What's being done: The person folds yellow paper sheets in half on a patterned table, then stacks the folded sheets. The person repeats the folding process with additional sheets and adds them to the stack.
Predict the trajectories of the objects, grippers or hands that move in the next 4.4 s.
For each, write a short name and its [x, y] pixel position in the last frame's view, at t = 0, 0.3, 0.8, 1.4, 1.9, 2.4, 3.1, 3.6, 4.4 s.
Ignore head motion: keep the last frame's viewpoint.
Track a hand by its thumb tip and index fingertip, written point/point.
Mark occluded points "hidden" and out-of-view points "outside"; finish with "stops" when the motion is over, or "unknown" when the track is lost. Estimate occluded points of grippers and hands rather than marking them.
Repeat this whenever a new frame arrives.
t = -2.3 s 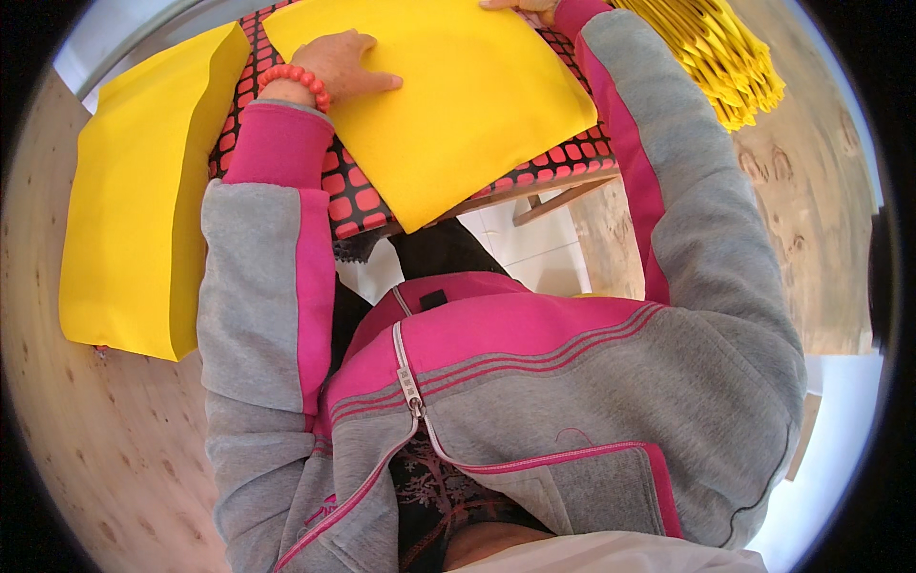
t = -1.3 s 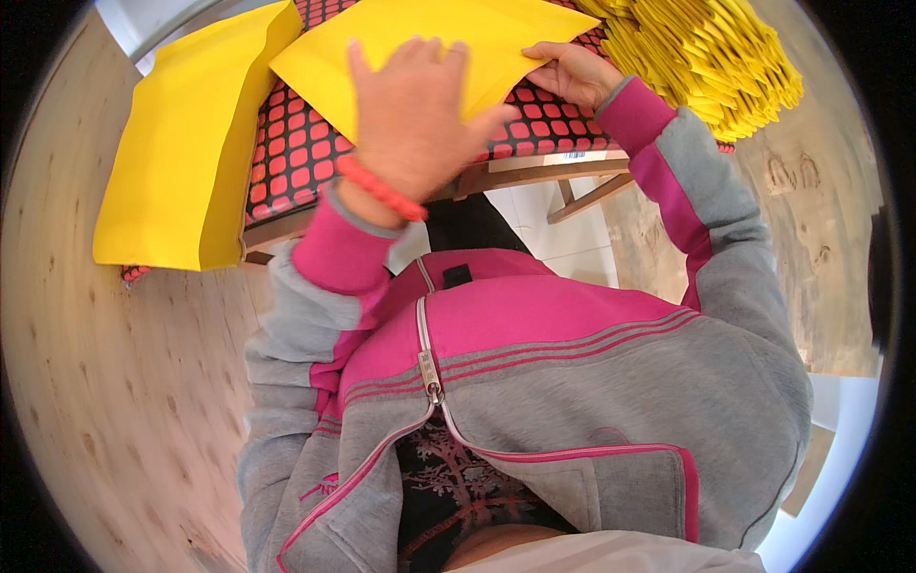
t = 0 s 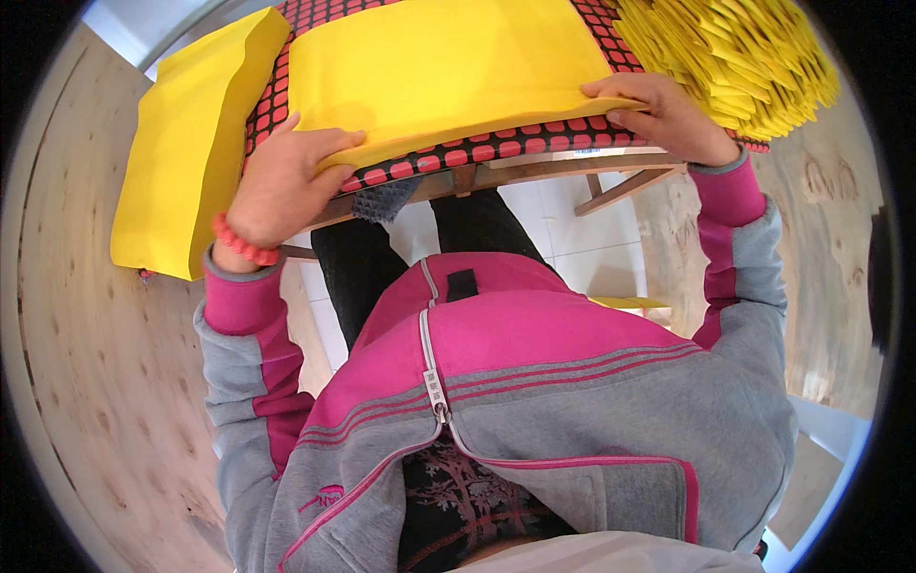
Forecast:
yellow paper sheets: [447, 72] [449, 70] [430, 78] [446, 47] [445, 54] [445, 56] [433, 63] [431, 61] [443, 50]
left hand: [344, 166]/[357, 143] [321, 170]/[325, 145] [299, 165]/[310, 146] [290, 102]/[286, 108] [288, 113]/[282, 104] [285, 118]/[278, 97] [436, 98]/[424, 48] [476, 117]/[437, 56] [464, 130]/[443, 68]
right hand: [610, 114]/[597, 97] [615, 88]/[602, 74] [623, 104]/[611, 93] [596, 48]/[592, 41] [586, 57]/[592, 39] [588, 60]/[593, 34] [588, 58]/[592, 36] [588, 54]/[594, 36] [458, 118]/[465, 66]

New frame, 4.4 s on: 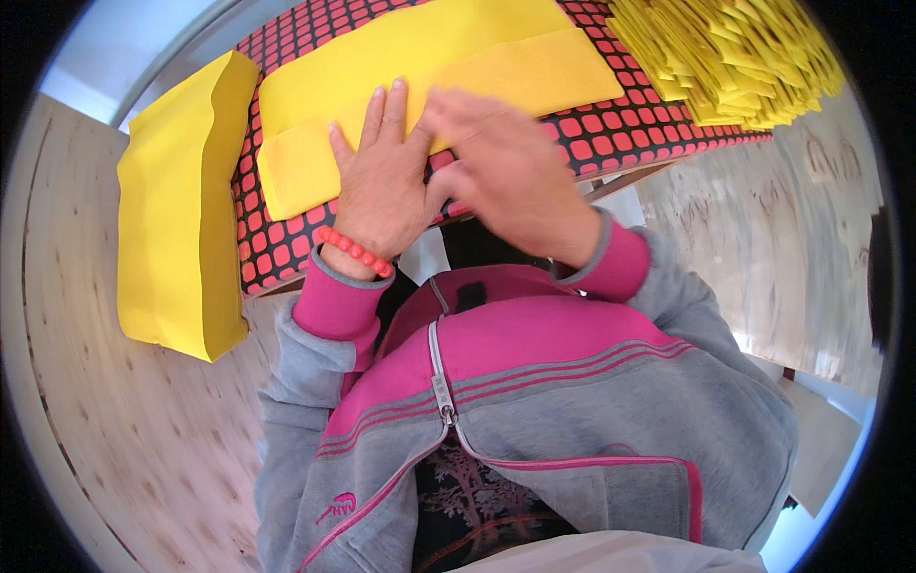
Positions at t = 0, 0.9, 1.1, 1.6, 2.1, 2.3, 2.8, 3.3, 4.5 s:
yellow paper sheets: [426, 83] [422, 85] [409, 89] [410, 94] [432, 83] [430, 84] [435, 83] [431, 88] [482, 94]
left hand: [461, 167]/[429, 100] [462, 159]/[436, 95] [479, 158]/[455, 94] [342, 209]/[290, 164] [430, 184]/[410, 124] [370, 202]/[342, 145] [447, 178]/[436, 115] [338, 208]/[307, 157] [353, 123]/[342, 89]
right hand: [454, 164]/[454, 105] [512, 151]/[525, 90] [478, 159]/[475, 105] [484, 165]/[478, 108] [461, 170]/[452, 122] [535, 142]/[543, 91] [471, 174]/[469, 118] [594, 130]/[608, 86] [580, 199]/[567, 178]

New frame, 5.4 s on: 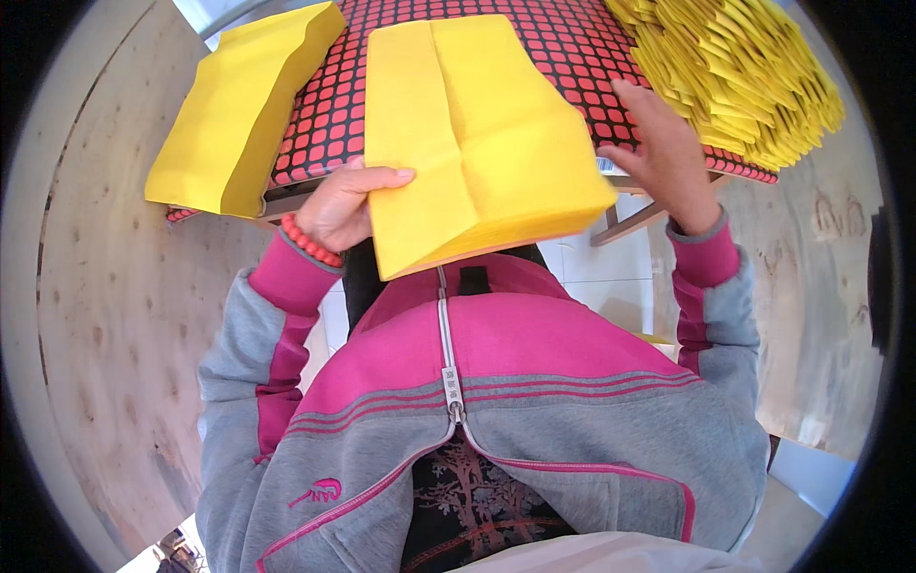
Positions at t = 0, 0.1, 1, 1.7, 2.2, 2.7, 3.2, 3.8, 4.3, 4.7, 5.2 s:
yellow paper sheets: [472, 140] [469, 140] [497, 95] [473, 79] [478, 75] [483, 73] [472, 78] [482, 75] [476, 77] stops
left hand: [414, 169]/[439, 151] [398, 173]/[425, 152] [417, 54]/[434, 27] [379, 149]/[397, 113] [360, 108]/[368, 103] [337, 116]/[349, 108] [330, 102]/[337, 93] [338, 97]/[336, 101] stops
right hand: [611, 142]/[614, 79] [596, 141]/[599, 79] [439, 154]/[430, 135] [478, 116]/[479, 108] [618, 118]/[608, 88] [625, 110]/[619, 98] [605, 81]/[604, 72] [607, 74]/[615, 59] [609, 78]/[619, 57] [609, 72]/[616, 50] [609, 75]/[618, 59]

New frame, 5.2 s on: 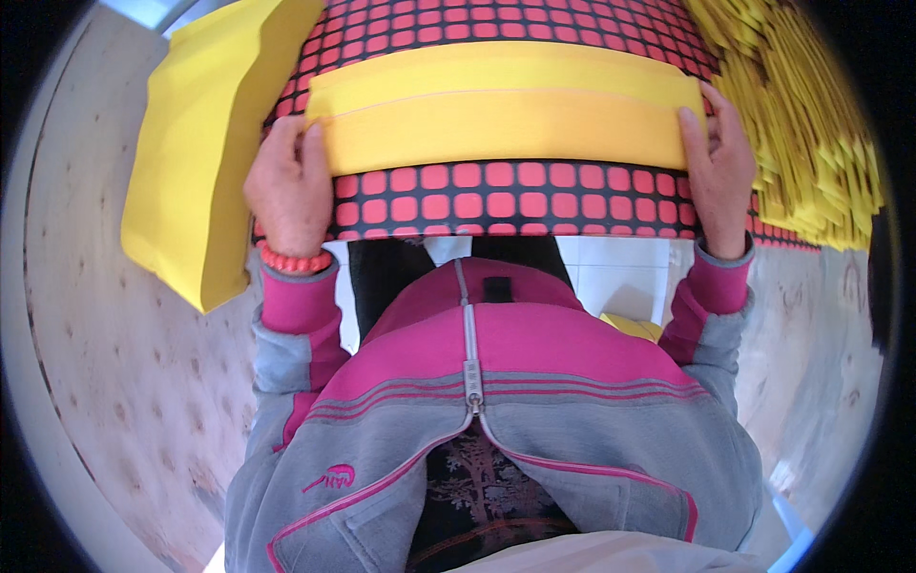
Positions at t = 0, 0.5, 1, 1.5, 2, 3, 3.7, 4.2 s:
yellow paper sheets: [504, 103] [514, 99] [514, 98] [539, 101] [528, 100] [502, 106] [506, 102] [518, 92]
left hand: [314, 127]/[312, 130] [312, 130]/[303, 121] [551, 136]/[538, 64] [543, 132]/[539, 71] [537, 134]/[542, 71] [421, 179]/[400, 124] [496, 91]/[468, 29] [475, 92]/[453, 38]
right hand: [685, 115]/[698, 90] [686, 116]/[701, 90] [686, 119]/[701, 95] [565, 151]/[587, 112] [632, 182]/[659, 154] [563, 122]/[588, 64] [564, 121]/[585, 65] [458, 65]/[463, 42]

